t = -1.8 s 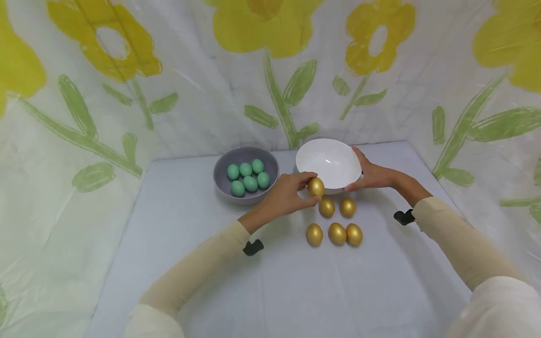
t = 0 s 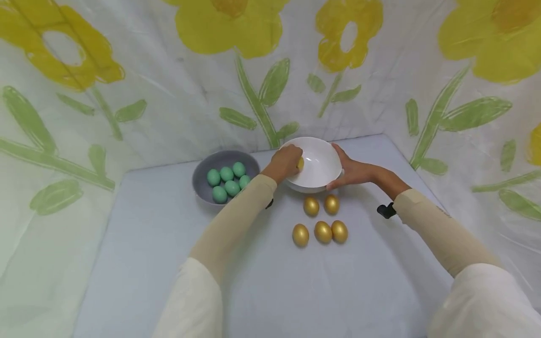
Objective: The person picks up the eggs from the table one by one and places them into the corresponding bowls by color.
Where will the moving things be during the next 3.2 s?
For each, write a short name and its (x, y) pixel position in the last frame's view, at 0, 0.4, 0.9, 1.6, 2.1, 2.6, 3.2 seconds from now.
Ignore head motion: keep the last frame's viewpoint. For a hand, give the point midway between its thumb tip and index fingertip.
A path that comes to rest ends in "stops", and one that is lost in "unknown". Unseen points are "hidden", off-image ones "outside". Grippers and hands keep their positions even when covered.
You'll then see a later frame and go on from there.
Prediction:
golden egg: (300, 236) (300, 236) (300, 236) (299, 233) (302, 229) (299, 168) (295, 155)
left hand: (295, 166) (303, 156) (308, 194) (301, 234) (303, 228) (300, 171) (294, 155)

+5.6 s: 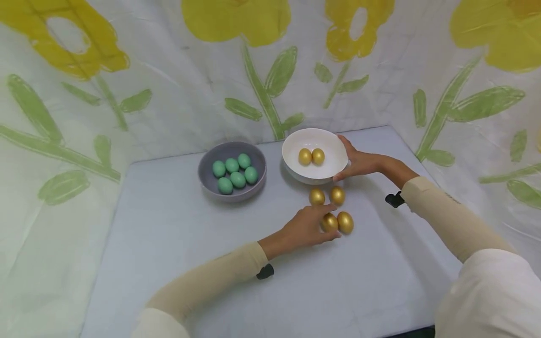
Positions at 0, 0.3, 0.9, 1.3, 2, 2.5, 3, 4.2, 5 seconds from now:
golden egg: (329, 223) (329, 220) (327, 221) (332, 215) (301, 142) (300, 151) stops
left hand: (336, 221) (333, 220) (330, 222) (334, 215) (303, 144) (299, 153) (299, 155) (318, 138) (321, 191)

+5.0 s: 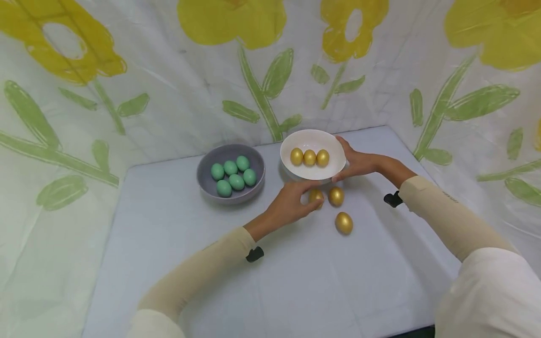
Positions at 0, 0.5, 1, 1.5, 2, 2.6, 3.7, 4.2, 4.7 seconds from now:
golden egg: (315, 197) (315, 198) (316, 197) (328, 198) (311, 156) (305, 160) hidden (304, 166) (298, 165)
left hand: (320, 192) (314, 199) (316, 199) (326, 200) (311, 159) (299, 165) (298, 160) (299, 162) (340, 166)

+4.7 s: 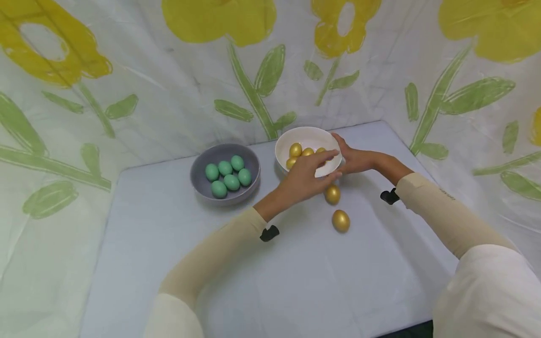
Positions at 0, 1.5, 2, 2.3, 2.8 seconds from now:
golden egg: (341, 221) (342, 222) (337, 182) (319, 153) (311, 162)
left hand: (335, 164) (346, 222) (342, 184) (322, 155) (313, 163)

